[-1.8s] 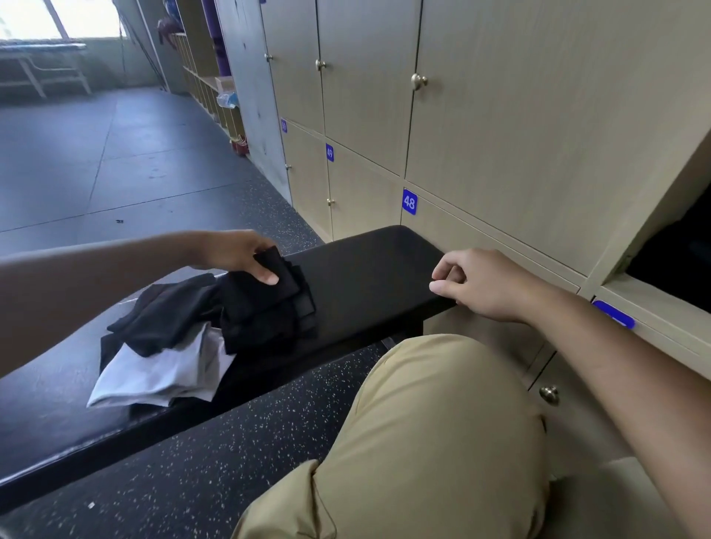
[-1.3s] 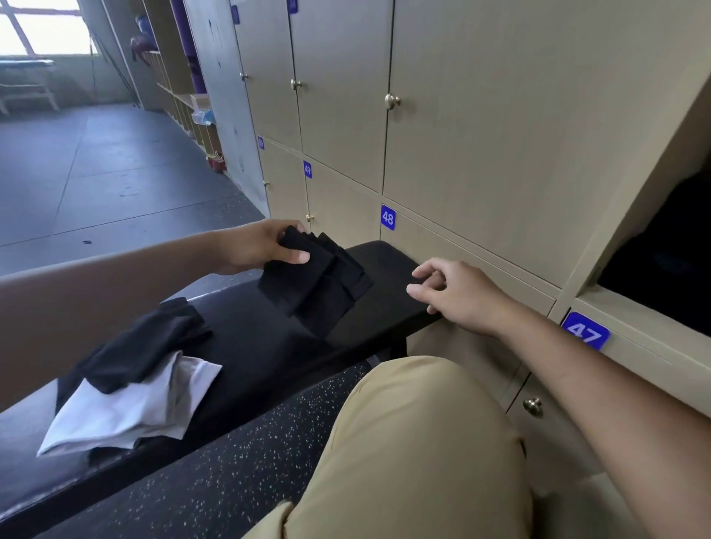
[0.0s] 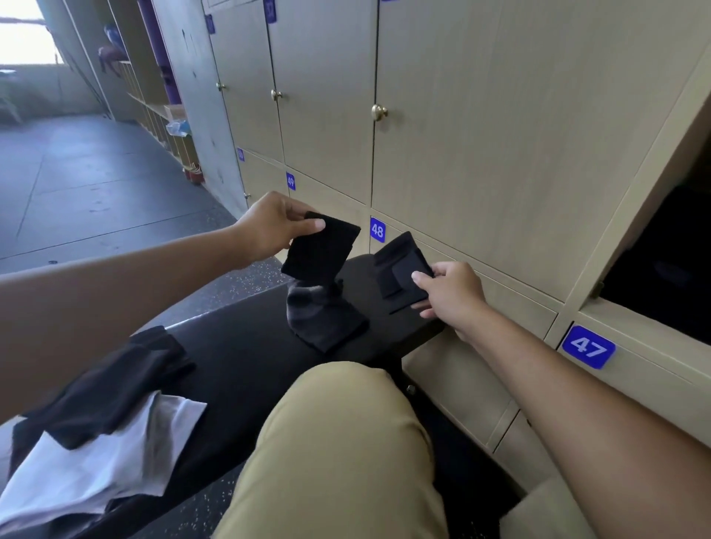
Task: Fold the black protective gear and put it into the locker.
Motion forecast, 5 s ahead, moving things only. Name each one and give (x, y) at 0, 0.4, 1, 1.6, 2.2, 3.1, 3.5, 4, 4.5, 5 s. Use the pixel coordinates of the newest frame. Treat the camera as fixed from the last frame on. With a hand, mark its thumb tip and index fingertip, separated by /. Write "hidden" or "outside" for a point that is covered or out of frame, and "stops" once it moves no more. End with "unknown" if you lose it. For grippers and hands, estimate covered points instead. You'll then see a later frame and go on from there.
black folded sleeve with grey patch: (400, 270) (451, 247) (644, 245) outside outside outside outside outside outside outside
black folded sleeve: (320, 249) (384, 258) (548, 257) (611, 284) (677, 308) (702, 283) (709, 289) outside outside outside
left hand: (322, 221)/(328, 224) (386, 217)/(386, 231) (537, 207)/(543, 225) (607, 238)/(603, 259) (704, 254)/(695, 259) (687, 244)/(669, 242) (692, 257)/(693, 260) (703, 258)/(697, 264) outside/(702, 281) outside
right hand: (418, 274)/(415, 279) (474, 253)/(465, 263) (703, 254)/(706, 245) outside outside outside outside outside outside outside

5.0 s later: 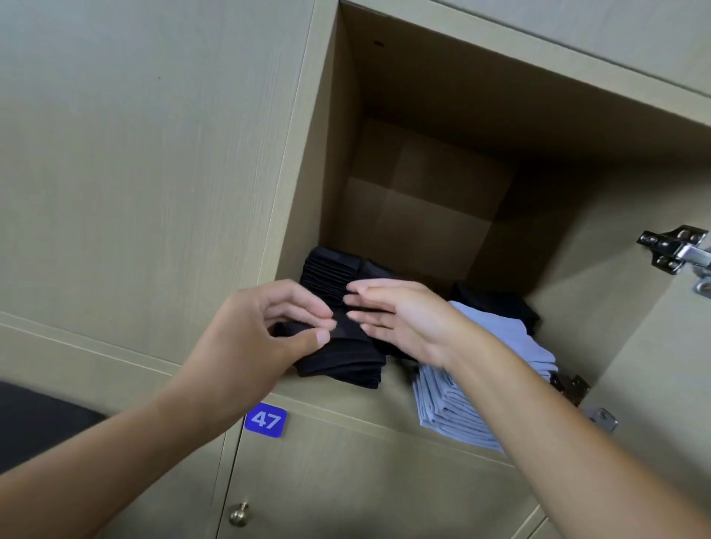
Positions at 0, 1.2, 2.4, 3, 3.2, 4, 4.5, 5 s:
black folded sleeve: (339, 337) (441, 270) (428, 292) stops
left hand: (330, 335)/(335, 319) (361, 375)/(363, 368) (361, 385)/(368, 362) (314, 376)/(307, 363) (274, 391)/(264, 384) outside outside outside
right hand: (358, 289)/(346, 288) (448, 271)/(450, 255) (437, 286)/(438, 279) (360, 338)/(351, 329) (327, 384)/(316, 374) (158, 478)/(154, 454) (34, 521)/(37, 494) (53, 478)/(61, 448)

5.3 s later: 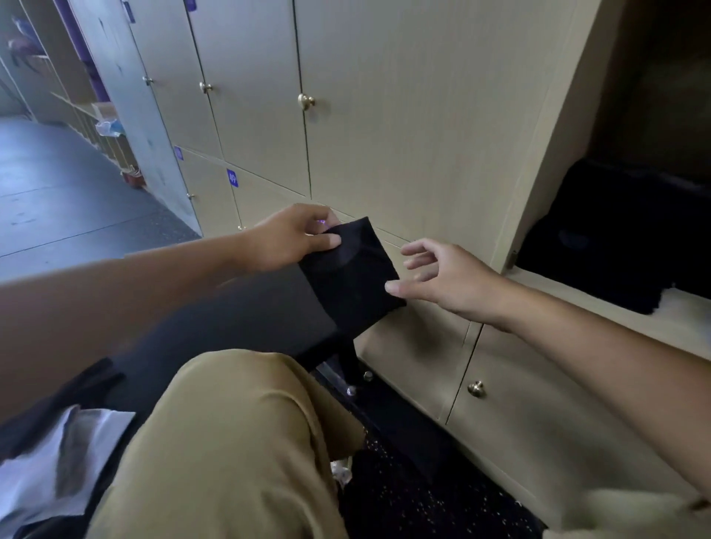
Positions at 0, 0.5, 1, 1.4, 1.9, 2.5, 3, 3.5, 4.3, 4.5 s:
large black sleeve with curved grey patch: (351, 276) (448, 267) (489, 263) (496, 280) (493, 297) (512, 297) (607, 254) (680, 198) (681, 216) (675, 250)
left hand: (335, 240)/(330, 245) (424, 234)/(419, 218) (508, 239)/(468, 251) (480, 254)/(488, 257) (477, 262)/(461, 258) (506, 259)/(496, 263) (572, 202)/(603, 226) (622, 185)/(602, 169) (637, 196)/(617, 138) (660, 204)/(639, 178)
right hand: (383, 286)/(397, 254) (449, 262)/(447, 254) (515, 223)/(481, 244) (497, 286)/(492, 254) (514, 275)/(517, 263) (516, 267)/(518, 258) (598, 234)/(614, 216) (696, 198)/(709, 178) outside (693, 217)/outside

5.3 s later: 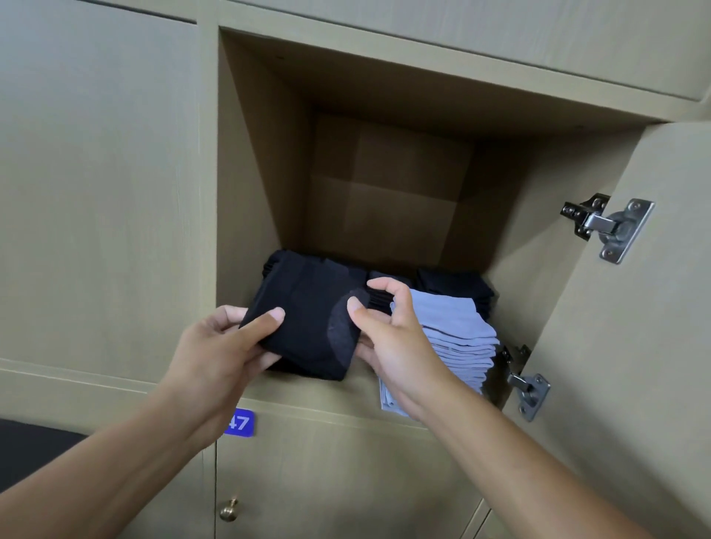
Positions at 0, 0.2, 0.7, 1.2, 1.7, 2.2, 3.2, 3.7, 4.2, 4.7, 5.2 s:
large black sleeve with curved grey patch: (309, 315) (311, 310) (386, 255) (449, 232) (451, 241) (451, 262) (452, 274) (452, 264) (452, 272) (455, 285) (455, 285)
left hand: (278, 310)/(264, 320) (288, 315)/(269, 325) (317, 331)/(310, 327) (323, 343)/(320, 337) (337, 346)/(336, 341) (330, 347)/(329, 342) (332, 360)/(333, 354) (338, 366)/(338, 358) (338, 366)/(338, 360) (333, 367)/(333, 360) (312, 358)/(311, 353)
right hand: (347, 302)/(361, 284) (338, 310)/(341, 293) (405, 243)/(397, 228) (455, 231)/(451, 218) (458, 244)/(453, 228) (464, 269)/(455, 257) (452, 265)/(466, 260) (451, 258)/(452, 251) (440, 268)/(433, 257) (434, 301)/(427, 283) (422, 262)/(421, 257)

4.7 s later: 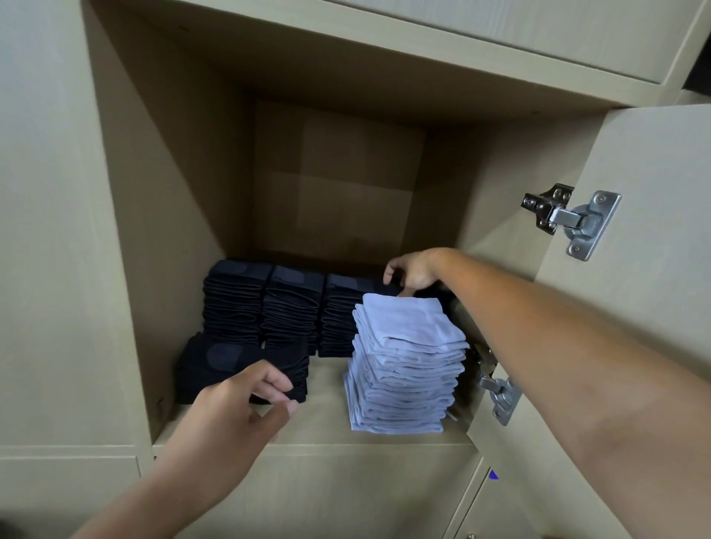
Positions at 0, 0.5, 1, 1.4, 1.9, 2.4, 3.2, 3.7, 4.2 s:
left hand: (292, 399)/(291, 392) (264, 396)/(263, 391) (167, 426)/(156, 433) (54, 511)/(41, 516) outside outside unknown
right hand: (398, 302)/(389, 283) (383, 263)/(381, 257) (269, 340)/(263, 328) (156, 474)/(148, 456) outside outside unknown

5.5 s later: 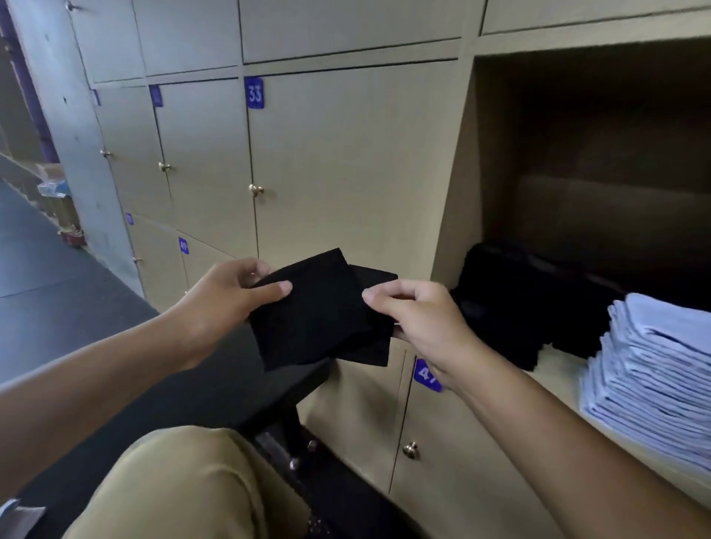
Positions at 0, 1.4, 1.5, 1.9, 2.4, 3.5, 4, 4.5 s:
black folded sleeve with grey band: (361, 319) (424, 309) (424, 308) (451, 319) (463, 313) (524, 238) (496, 239) (493, 247)
plain black protective sleeve: (309, 309) (396, 322) (397, 320) (409, 319) (428, 317) (426, 324) stops
left hand: (291, 285)/(281, 294) (405, 306)/(407, 285) (405, 306)/(406, 285) (422, 308)/(419, 286) (439, 299)/(433, 281) (437, 300)/(437, 297) (435, 304)/(435, 296) (434, 318)/(434, 302)
right hand: (365, 296)/(362, 298) (456, 342)/(459, 304) (452, 329)/(458, 305) (450, 325)/(468, 311) (459, 320)/(481, 314) (545, 238)/(533, 226) (503, 237)/(512, 230) (507, 241)/(521, 232)

